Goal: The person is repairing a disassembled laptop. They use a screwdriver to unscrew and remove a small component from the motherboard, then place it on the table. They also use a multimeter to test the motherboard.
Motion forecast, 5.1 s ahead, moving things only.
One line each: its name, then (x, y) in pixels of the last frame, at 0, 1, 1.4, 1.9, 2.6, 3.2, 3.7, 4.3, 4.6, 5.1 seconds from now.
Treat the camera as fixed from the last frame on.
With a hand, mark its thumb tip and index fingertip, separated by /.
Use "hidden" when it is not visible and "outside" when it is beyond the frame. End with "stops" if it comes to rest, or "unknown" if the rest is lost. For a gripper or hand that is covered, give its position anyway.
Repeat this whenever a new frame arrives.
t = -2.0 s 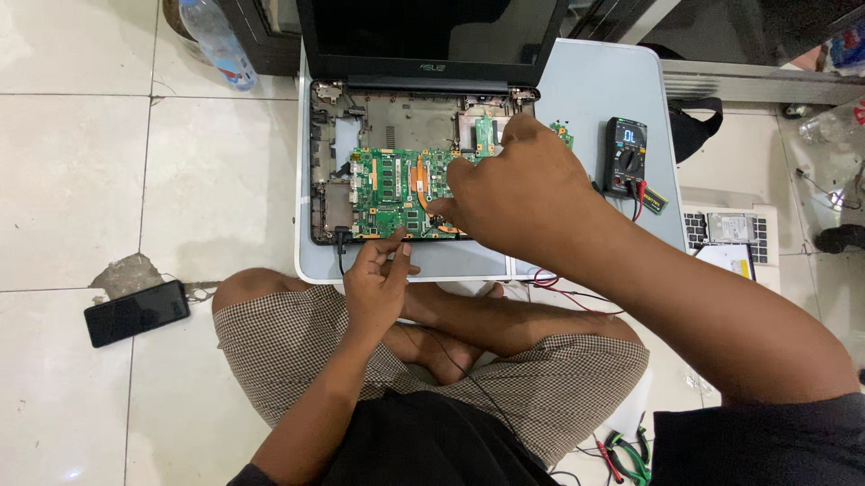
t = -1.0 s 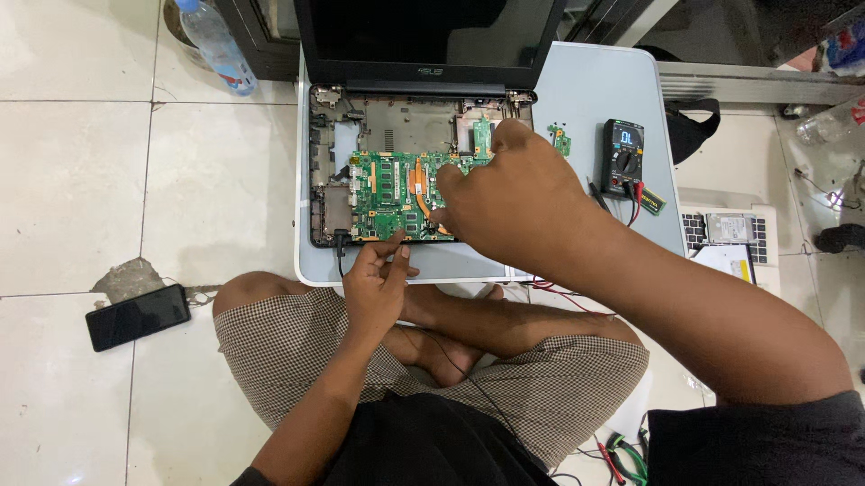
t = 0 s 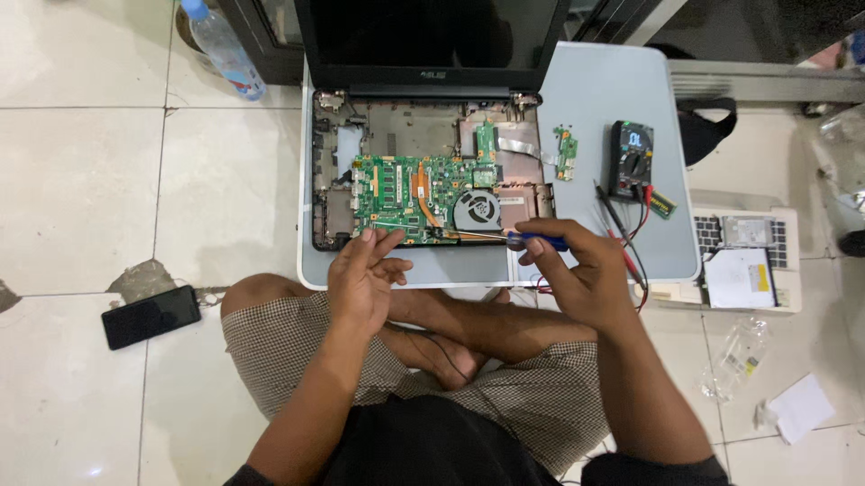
blue-handled screwdriver: (487, 235) (488, 220) (497, 182) (461, 141) (432, 128) (413, 131) (413, 130) (410, 121) stops
left hand: (369, 235)/(384, 234) (387, 201)/(400, 197) (408, 179)/(423, 179) (402, 194)/(424, 164) (397, 195)/(421, 165) (397, 197)/(420, 172) (448, 261)/(461, 232) (441, 271)/(441, 248) stops
right hand: (529, 246)/(515, 227) (539, 231)/(532, 221) (539, 190)/(538, 178) (491, 131)/(493, 122) (449, 114)/(459, 108) (436, 100)/(443, 96) (417, 113)/(450, 83) (420, 96)/(429, 62) (405, 110)/(440, 70) (422, 100)/(440, 70)

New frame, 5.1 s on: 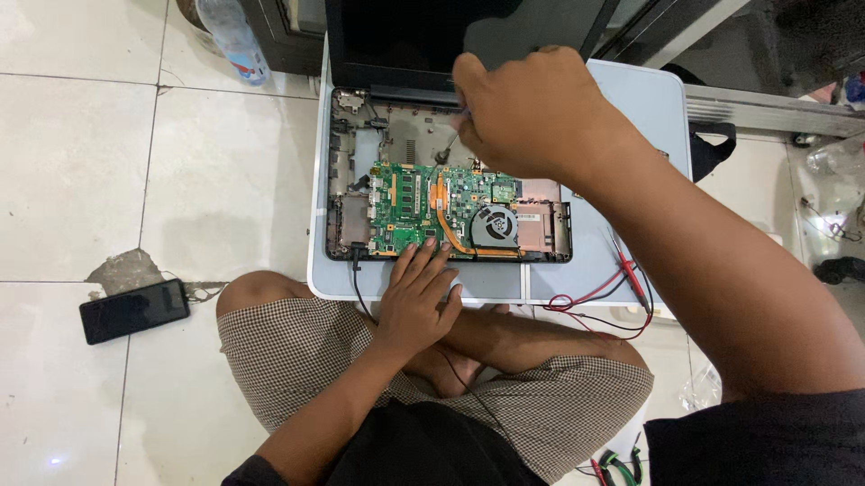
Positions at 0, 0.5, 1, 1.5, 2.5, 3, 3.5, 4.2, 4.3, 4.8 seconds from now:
right hand: (464, 118)/(486, 89) (465, 127)/(487, 98) (476, 114)/(485, 91) (462, 120)/(447, 82) (443, 120)/(488, 100) (450, 125)/(472, 87) (464, 111)/(474, 91) (459, 117)/(489, 98) (464, 109)/(486, 90) (448, 118)/(486, 100)

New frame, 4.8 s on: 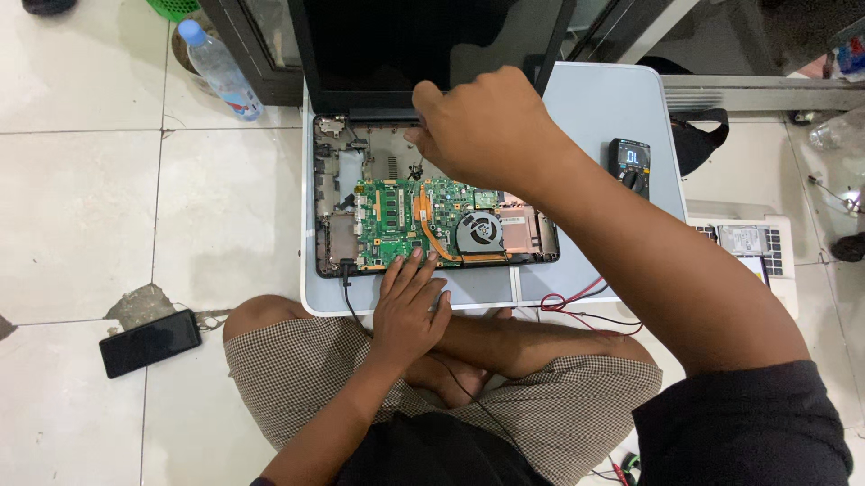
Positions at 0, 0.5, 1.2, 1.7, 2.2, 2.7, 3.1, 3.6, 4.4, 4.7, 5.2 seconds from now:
blue-handled screwdriver: (422, 159) (560, 169) (549, 207) (557, 211) (549, 216) (520, 215) (492, 221) (489, 221) (489, 221) (474, 216) (459, 208)
left hand: (447, 292)/(444, 283) (451, 271)/(451, 261) (555, 138)/(553, 142) (550, 141)/(548, 147) (566, 119)/(555, 117) (378, 181)/(388, 180) (375, 195)/(386, 194) (377, 214)/(386, 208) (387, 218)/(398, 216) (406, 224)/(420, 215) (402, 248)/(423, 226)
right hand: (412, 131)/(446, 111) (570, 158)/(563, 162) (581, 204)/(572, 205) (589, 212)/(580, 212) (585, 216)/(578, 216) (581, 215)/(574, 215) (551, 218)/(545, 219) (548, 218)/(542, 221) (518, 225)/(519, 211) (491, 210)/(496, 203) (478, 199)/(479, 191)

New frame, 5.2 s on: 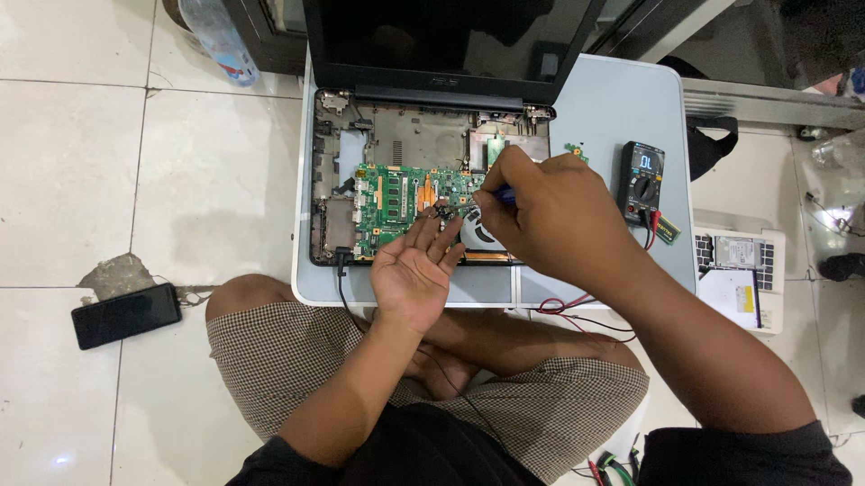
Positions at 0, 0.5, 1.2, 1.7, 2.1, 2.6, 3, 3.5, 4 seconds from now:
blue-handled screwdriver: (473, 204) (453, 190) (430, 199) (422, 208) (422, 208) (428, 198) stops
left hand: (403, 237)/(426, 215) (407, 244)/(431, 221) (417, 278)/(421, 260) stops
right hand: (494, 196)/(496, 188) (471, 194)/(462, 164) (421, 180)/(466, 149) (437, 176)/(442, 132) (437, 169)/(442, 133) (428, 167)/(447, 134) (411, 167)/(455, 144) (432, 175)/(447, 137) (429, 166)/(443, 133)

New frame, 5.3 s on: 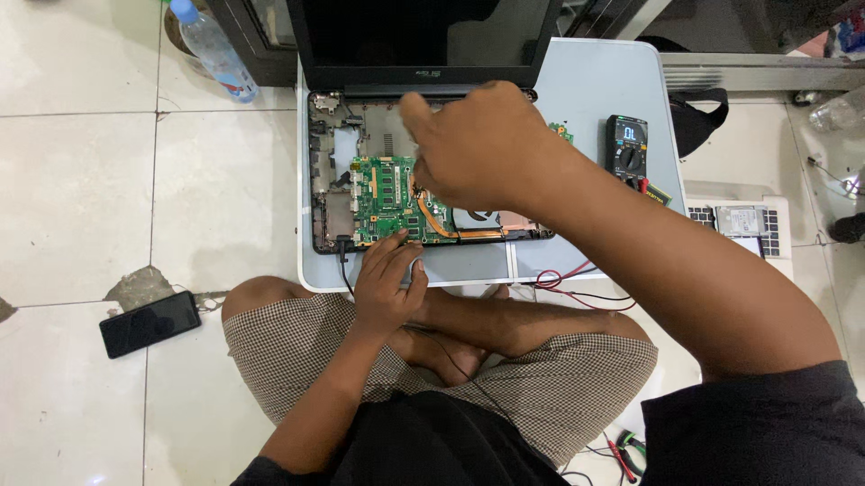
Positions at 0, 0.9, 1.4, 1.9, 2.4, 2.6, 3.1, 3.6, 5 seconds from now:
blue-handled screwdriver: (418, 186) (417, 181) (426, 121) (531, 181) (539, 199) (541, 201) (542, 200) (520, 200) (519, 198)
left hand: (416, 261)/(421, 248) (418, 264)/(422, 248) (420, 264)/(423, 249) (442, 194)/(446, 193) (551, 132)/(551, 130) (536, 134)/(534, 138) (538, 135)/(534, 138) (431, 116)/(428, 111) (417, 188)/(420, 187)
right hand: (423, 156)/(432, 118) (409, 164)/(441, 138) (425, 110)/(470, 102) (556, 170)/(550, 183) (560, 198)/(550, 209) (559, 199)/(551, 211) (562, 198)/(552, 211) (552, 203)/(544, 208) (560, 206)/(561, 192)

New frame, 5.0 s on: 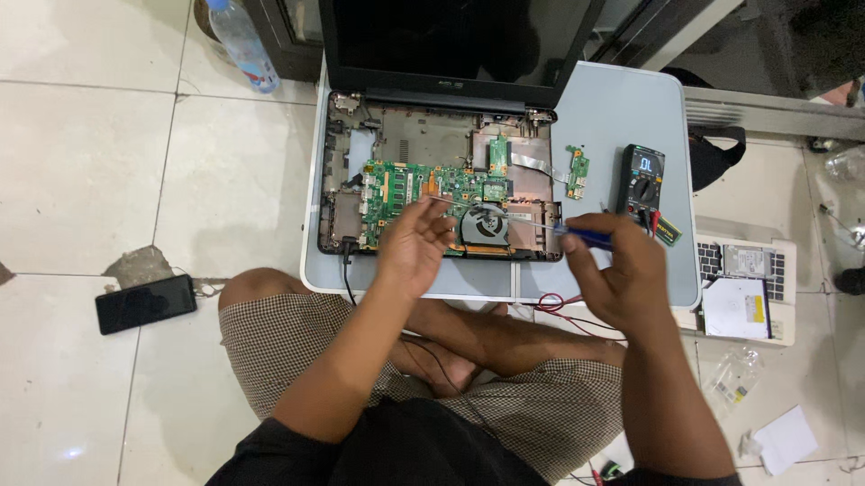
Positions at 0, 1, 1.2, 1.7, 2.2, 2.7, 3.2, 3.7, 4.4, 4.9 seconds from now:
blue-handled screwdriver: (530, 223) (490, 153) (483, 152) (466, 135) (458, 143) (454, 151) (454, 143) (457, 148) (458, 145) (461, 138)
left hand: (428, 200)/(431, 199) (430, 204)/(448, 185) (430, 206)/(449, 185) (439, 239)/(461, 225) (420, 253)/(425, 242) stops
right hand: (571, 235)/(572, 222) (516, 146)/(516, 135) (509, 146)/(512, 132) (475, 116)/(499, 99) (460, 118)/(496, 95) (447, 123)/(481, 96) (455, 116)/(480, 90) (438, 122)/(490, 102) (457, 118)/(494, 95) (447, 128)/(475, 93)

